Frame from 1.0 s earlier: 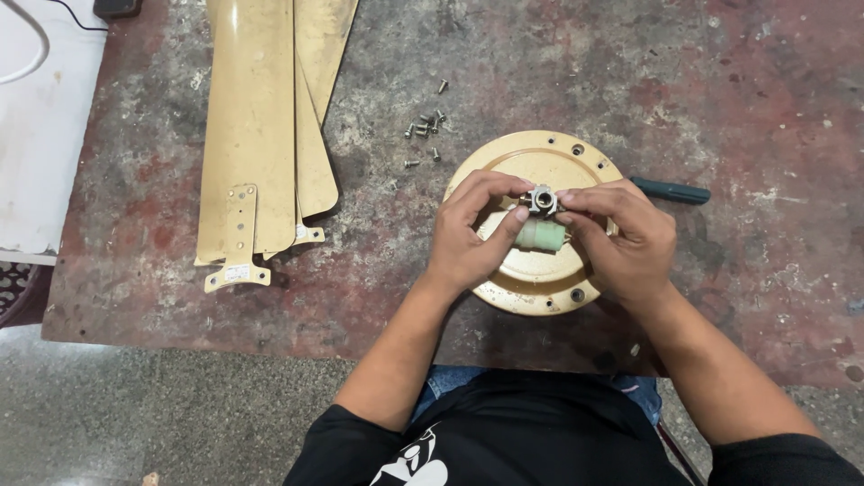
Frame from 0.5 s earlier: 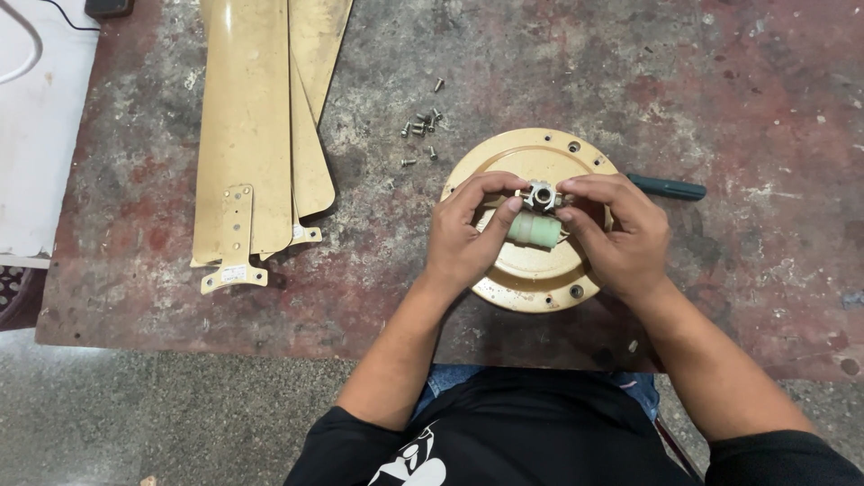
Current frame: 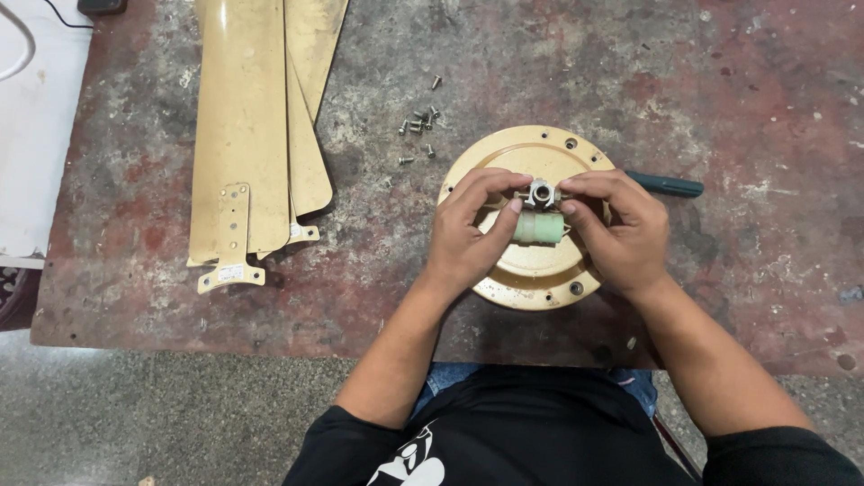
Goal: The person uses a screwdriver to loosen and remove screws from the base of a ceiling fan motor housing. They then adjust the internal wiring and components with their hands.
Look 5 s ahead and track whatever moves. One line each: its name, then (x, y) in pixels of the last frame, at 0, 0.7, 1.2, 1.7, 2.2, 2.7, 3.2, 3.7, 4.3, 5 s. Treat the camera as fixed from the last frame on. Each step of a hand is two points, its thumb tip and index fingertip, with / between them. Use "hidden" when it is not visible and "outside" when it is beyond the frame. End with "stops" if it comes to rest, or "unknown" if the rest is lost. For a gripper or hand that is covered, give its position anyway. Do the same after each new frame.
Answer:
left hand: (518, 205)/(524, 180) (513, 196)/(528, 172) (513, 191)/(522, 170) (517, 197)/(522, 179) (526, 207)/(524, 169) (531, 215)/(536, 183) (545, 220)/(552, 174) (540, 210)/(538, 184) (541, 211)/(540, 182) (546, 212)/(547, 181)
right hand: (563, 204)/(567, 183) (578, 193)/(575, 177) (559, 204)/(558, 182) (561, 207)/(563, 182) (561, 207)/(564, 184) (553, 208)/(561, 187) (557, 204)/(562, 184) (558, 202)/(562, 184) (561, 198)/(563, 186) (558, 189)/(563, 178)

